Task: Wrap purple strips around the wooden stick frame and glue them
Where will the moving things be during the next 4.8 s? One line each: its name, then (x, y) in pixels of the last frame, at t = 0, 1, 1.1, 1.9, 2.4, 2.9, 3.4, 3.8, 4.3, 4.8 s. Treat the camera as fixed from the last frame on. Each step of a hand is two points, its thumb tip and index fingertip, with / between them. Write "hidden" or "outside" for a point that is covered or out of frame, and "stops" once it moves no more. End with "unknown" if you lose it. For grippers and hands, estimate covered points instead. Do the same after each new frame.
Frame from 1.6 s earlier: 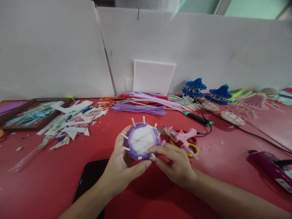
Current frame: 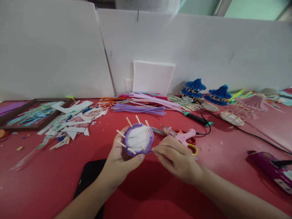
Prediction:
round wooden stick frame with white base and purple rim: (138, 139) (140, 140) (138, 139) (138, 137) (145, 136) (149, 132) (143, 138) (140, 140) (131, 134) (127, 133)
short purple pipe cleaner piece: (151, 151) (157, 140) (156, 138) (171, 125) stops
left hand: (145, 152)/(130, 127) (146, 156)/(134, 127) (144, 153)/(132, 126) (144, 151)/(132, 126) (146, 155)/(135, 128) (132, 138)/(132, 134) (146, 159)/(127, 123) (147, 159)/(133, 126) (135, 141)/(128, 129) (132, 139)/(125, 128)
right hand: (158, 152)/(151, 152) (156, 141)/(157, 140) (157, 138)/(158, 138) (148, 152)/(143, 145) (150, 153)/(153, 145) (154, 147)/(157, 141) (151, 155)/(151, 149) (151, 159)/(147, 154) (137, 106)/(136, 105) (131, 101)/(131, 101)

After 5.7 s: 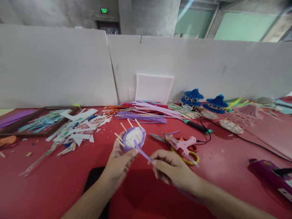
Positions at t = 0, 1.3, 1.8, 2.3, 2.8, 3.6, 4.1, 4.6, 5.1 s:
round wooden stick frame with white base and purple rim: (134, 138) (141, 144) (143, 145) (123, 135) (143, 145) (150, 135) (145, 140) (148, 138) (151, 137)
long purple pipe cleaner: (167, 175) (164, 158) (163, 159) (165, 173) (167, 168) stops
left hand: (139, 148)/(126, 131) (147, 156)/(133, 135) (149, 159)/(136, 134) (130, 140)/(117, 129) (149, 160)/(137, 134) (148, 157)/(143, 148) (146, 154)/(148, 155) (139, 151)/(140, 159) (112, 132)/(111, 147)
right hand: (150, 161)/(150, 166) (152, 159)/(149, 158) (154, 160)/(149, 163) (155, 174)/(150, 176) (152, 162)/(148, 153) (155, 146)/(154, 143) (148, 153)/(148, 146) (150, 153)/(151, 143) (156, 153)/(155, 144)

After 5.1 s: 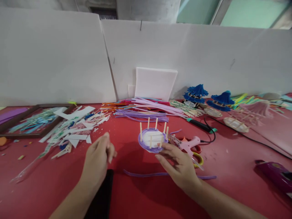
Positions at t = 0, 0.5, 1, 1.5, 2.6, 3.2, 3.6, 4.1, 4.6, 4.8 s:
round wooden stick frame with white base and purple rim: (153, 139) (152, 137) (144, 148) (131, 140) (141, 146) (143, 147) (144, 146) (143, 145) (146, 148) (139, 146)
long purple pipe cleaner: (168, 175) (168, 175) (168, 175) (166, 181) (173, 170) (170, 170) (169, 169) (171, 167) (171, 168) (174, 170)
left hand: (109, 134)/(108, 151) (118, 135)/(121, 148) (149, 166)/(133, 135) (139, 151)/(122, 132) (147, 162)/(130, 133) (146, 161)/(133, 134) (140, 155)/(131, 133) (141, 155)/(130, 133) (152, 170)/(136, 135) (146, 158)/(131, 134)
right hand: (158, 157)/(157, 147) (159, 153)/(157, 144) (156, 165)/(148, 156) (143, 185)/(143, 186) (157, 159)/(152, 160) (152, 163)/(158, 159) (149, 166)/(154, 155) (155, 163)/(154, 167) (155, 165)/(153, 166) (161, 164)/(158, 165)

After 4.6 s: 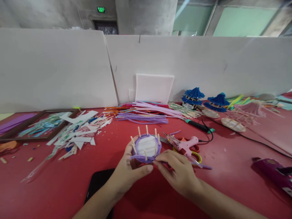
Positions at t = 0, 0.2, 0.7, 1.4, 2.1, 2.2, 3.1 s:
round wooden stick frame with white base and purple rim: (147, 147) (141, 145) (132, 139) (136, 142) (143, 144) (149, 151) (137, 142)
long purple pipe cleaner: (169, 161) (172, 163) (171, 181) (178, 181) stops
pink hot glue gun: (184, 145) (184, 145) (184, 145) (183, 146) (193, 156) (196, 159) (179, 170)
left hand: (153, 165)/(138, 136) (147, 155)/(132, 135) (140, 149)/(122, 131) (144, 154)/(126, 132) (149, 160)/(134, 134) (154, 168)/(141, 137) (138, 150)/(126, 133)
right hand: (156, 162)/(154, 163) (161, 160)/(159, 162) (150, 172)/(145, 169) (195, 143)/(179, 140) unknown

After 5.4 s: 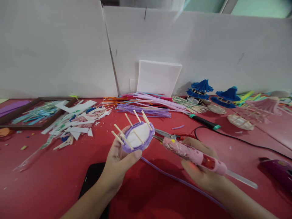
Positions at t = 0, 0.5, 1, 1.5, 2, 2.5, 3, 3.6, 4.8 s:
round wooden stick frame with white base and purple rim: (138, 136) (139, 137) (127, 130) (126, 131) (138, 136) (138, 136) (143, 140) (145, 139) (141, 138)
long purple pipe cleaner: (180, 180) (180, 180) (180, 180) (178, 172) (176, 162) (175, 164) (171, 163) (170, 161) (170, 164)
pink hot glue gun: (191, 154) (191, 147) (181, 138) stops
left hand: (140, 147)/(126, 126) (140, 148)/(127, 126) (131, 135)/(124, 125) (131, 137)/(118, 124) (147, 149)/(128, 127) (148, 151)/(127, 128) (150, 156)/(134, 128) (153, 157)/(134, 127) (146, 149)/(130, 128)
right hand: (185, 155)/(181, 152) (185, 148)/(185, 149) (187, 141)/(177, 132) (155, 162)/(151, 168) (164, 157)/(159, 158) (165, 158)/(160, 160) (160, 160)/(155, 162) (158, 161)/(159, 159) (161, 160)/(156, 162)

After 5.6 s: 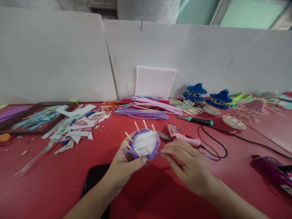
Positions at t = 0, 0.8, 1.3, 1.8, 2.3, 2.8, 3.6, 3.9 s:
round wooden stick frame with white base and purple rim: (146, 143) (149, 148) (150, 151) (151, 156) (152, 153) (152, 148) (152, 143) (150, 146)
long purple pipe cleaner: (166, 153) (170, 146) (168, 148) (167, 156) (167, 158) (167, 154) (166, 151) (164, 153)
left hand: (148, 157)/(137, 132) (152, 163)/(139, 132) (152, 167)/(143, 134) (150, 173)/(147, 140) (151, 168)/(146, 134) (148, 160)/(143, 133) (143, 151)/(136, 130) (151, 165)/(140, 131)
right hand: (166, 153)/(161, 156) (173, 149)/(168, 153) (172, 148)/(168, 154) (168, 154)/(162, 151) (168, 152)/(163, 149) (169, 149)/(165, 148) (168, 150)/(166, 151) (167, 154)/(162, 153)

